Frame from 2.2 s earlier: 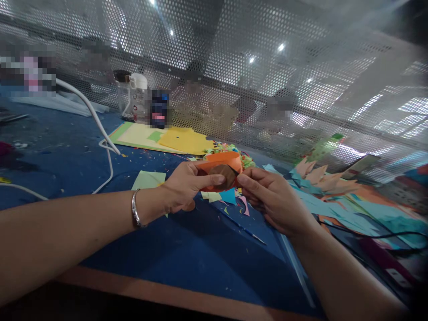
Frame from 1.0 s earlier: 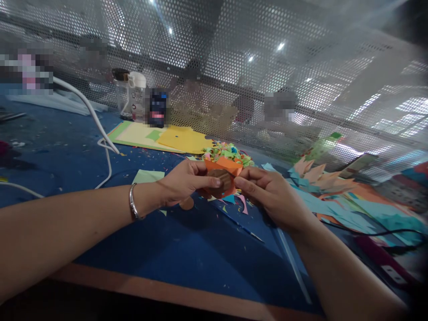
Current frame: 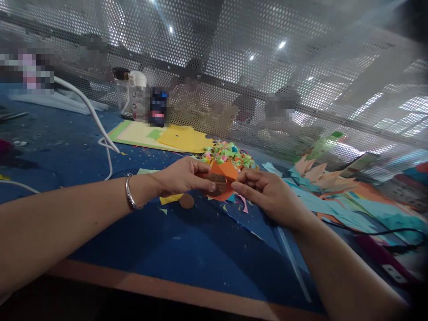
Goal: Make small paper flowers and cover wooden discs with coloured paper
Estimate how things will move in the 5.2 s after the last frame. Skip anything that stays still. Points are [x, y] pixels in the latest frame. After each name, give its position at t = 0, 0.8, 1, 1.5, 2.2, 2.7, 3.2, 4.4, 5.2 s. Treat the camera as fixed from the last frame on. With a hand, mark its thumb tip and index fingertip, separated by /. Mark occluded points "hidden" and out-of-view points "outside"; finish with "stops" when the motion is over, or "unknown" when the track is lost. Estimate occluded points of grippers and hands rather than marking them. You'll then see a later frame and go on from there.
orange paper strip: [224, 173] [221, 169] [221, 167] [222, 165] [222, 166] [224, 169] stops
left hand: [221, 193]/[224, 188] [224, 180]/[226, 174] [225, 179]/[225, 173] [228, 180]/[228, 173] [224, 183]/[228, 178] [222, 184]/[226, 177] [219, 183]/[223, 180] [218, 187]/[226, 184] [218, 187]/[227, 184]
right hand: [229, 183]/[239, 195] [231, 177]/[238, 189] [232, 177]/[239, 188] [233, 175]/[241, 188] [233, 177]/[240, 189] [231, 177]/[234, 186] [230, 178]/[233, 187] [230, 180]/[238, 192] [230, 180]/[237, 191]

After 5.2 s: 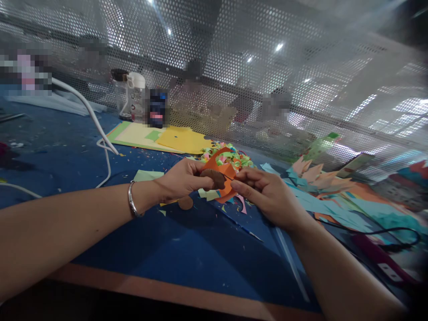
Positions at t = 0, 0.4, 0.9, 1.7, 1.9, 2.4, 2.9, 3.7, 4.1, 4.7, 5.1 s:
left hand: [216, 188]/[225, 185] [215, 188]/[223, 186] [215, 188]/[224, 186] [219, 189]/[220, 192] [219, 189]/[221, 192] [220, 188]/[222, 190] [220, 192]/[221, 193] [216, 193]/[216, 196] [215, 192]/[208, 195] [209, 192]/[207, 195] [207, 194]/[201, 193]

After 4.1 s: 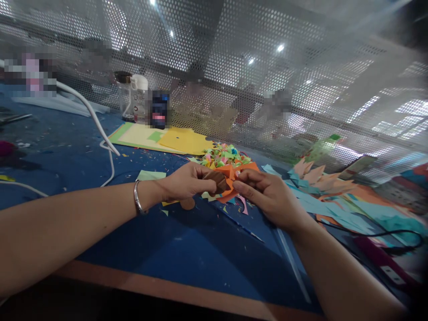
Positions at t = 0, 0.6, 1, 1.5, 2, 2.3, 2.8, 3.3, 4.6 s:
large wooden disc: [215, 183] [212, 184] [211, 184] [210, 185] [210, 185] [212, 185] [205, 187] [201, 206] [201, 212]
orange paper strip: [231, 176] [230, 178] [229, 178] [227, 178] [226, 178] [227, 176] [227, 189] [230, 188] [191, 146]
orange paper circle: hidden hidden hidden hidden hidden hidden [223, 178] [224, 175] [198, 201]
left hand: [217, 192]/[210, 195] [212, 192]/[210, 195] [210, 194]/[204, 194] [209, 197]/[206, 197] [208, 197]/[203, 194] [209, 198]/[211, 198] [203, 201]/[206, 197] [210, 199]/[203, 199] [179, 142]/[173, 130]
right hand: [230, 182]/[236, 194] [229, 184]/[237, 195] [228, 186]/[237, 196] [226, 187]/[234, 197] [226, 187]/[235, 198] [224, 187]/[234, 198] [231, 180]/[237, 188] [231, 175]/[236, 183] [236, 171]/[238, 179]

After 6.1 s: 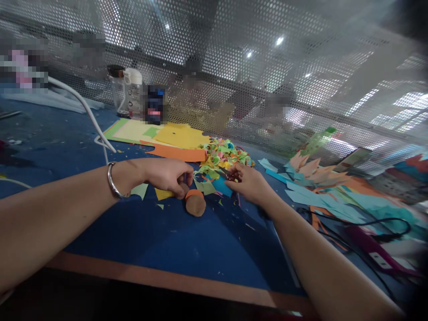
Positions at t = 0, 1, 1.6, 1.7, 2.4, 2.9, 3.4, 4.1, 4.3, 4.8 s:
small wooden disc: [182, 191] [210, 163] [209, 157] [202, 151] [187, 181] stops
blue paper square: [222, 185] [219, 166] [219, 163] [226, 155] [213, 181] [213, 168] stops
light green paper piece: [140, 189] [140, 189] [140, 189] [140, 189] [140, 189] [140, 189] [140, 189] [140, 189] [137, 185] [165, 146]
small metal scissors: [234, 177] [238, 160] [238, 161] [242, 154] [230, 176] [227, 179] [229, 179] [230, 179] [230, 177] [231, 172]
left hand: [181, 196]/[189, 188] [212, 164]/[208, 162] [209, 158]/[206, 156] [204, 156]/[201, 153] [174, 147]/[181, 146] [170, 151]/[170, 146] [172, 157]/[173, 157] [149, 175]/[149, 166] [139, 184]/[143, 172] [164, 146]/[164, 145]
right hand: [227, 183]/[230, 178] [227, 166]/[234, 164] [228, 167]/[231, 166] [234, 163]/[238, 163] [223, 182]/[225, 181] [224, 184]/[225, 183] [225, 185]/[232, 187] [227, 182]/[229, 183] [227, 178]/[230, 179] [223, 173]/[226, 175]

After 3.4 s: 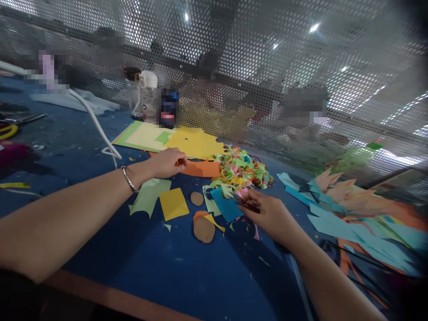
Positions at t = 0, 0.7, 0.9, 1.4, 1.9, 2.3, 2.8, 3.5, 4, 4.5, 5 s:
small wooden disc: [197, 198] [197, 198] [197, 198] [197, 198] [197, 196] [197, 195] [218, 198] [220, 203] [220, 202] [212, 180] [219, 193]
light green paper piece: [149, 196] [149, 196] [145, 204] [177, 169] [219, 199] [229, 194] [230, 193] [225, 187] [226, 187] [203, 163] [207, 174]
small metal scissors: [244, 200] [244, 199] [245, 197] [248, 196] [246, 196] [254, 188] [252, 189] [248, 190] [248, 196] [240, 190] [234, 195]
left hand: [183, 169]/[183, 167] [159, 189]/[159, 178] [147, 199]/[153, 185] [175, 164]/[176, 161] [221, 186]/[218, 188] [200, 198]/[201, 192] [225, 199]/[222, 198] [226, 200]/[225, 175] [232, 203]/[227, 192] [221, 178]/[215, 177] [225, 190]/[221, 184]
right hand: [239, 206]/[246, 209] [241, 202]/[243, 203] [242, 199]/[245, 199] [238, 198]/[241, 197] [232, 196]/[233, 199] [240, 191]/[245, 199] unknown

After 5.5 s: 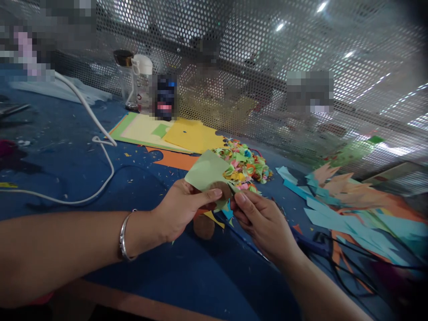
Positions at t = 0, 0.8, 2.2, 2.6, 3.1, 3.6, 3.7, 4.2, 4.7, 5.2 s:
small wooden disc: [221, 193] [219, 196] [220, 200] [222, 201] [221, 202] [220, 206] [218, 204] [217, 206] [215, 207] [214, 209]
light green paper piece: [209, 173] [224, 173] [238, 187] [240, 190] [240, 195] [240, 203] stops
left hand: [230, 193]/[225, 185] [231, 194]/[227, 190] [228, 202]/[221, 203] [228, 204]/[219, 206] [228, 207]/[223, 206] [229, 211]/[222, 210] [227, 211]/[223, 209] [222, 213]/[222, 212] [219, 213]/[219, 212] [216, 213]/[217, 214]
right hand: [234, 194]/[233, 211] [237, 197]/[238, 217] [236, 200]/[247, 223] [236, 203]/[248, 226] [235, 203]/[241, 219] [233, 204]/[239, 222] [231, 205]/[239, 222] [226, 205]/[236, 222] [224, 209]/[231, 221] [223, 205]/[231, 218]

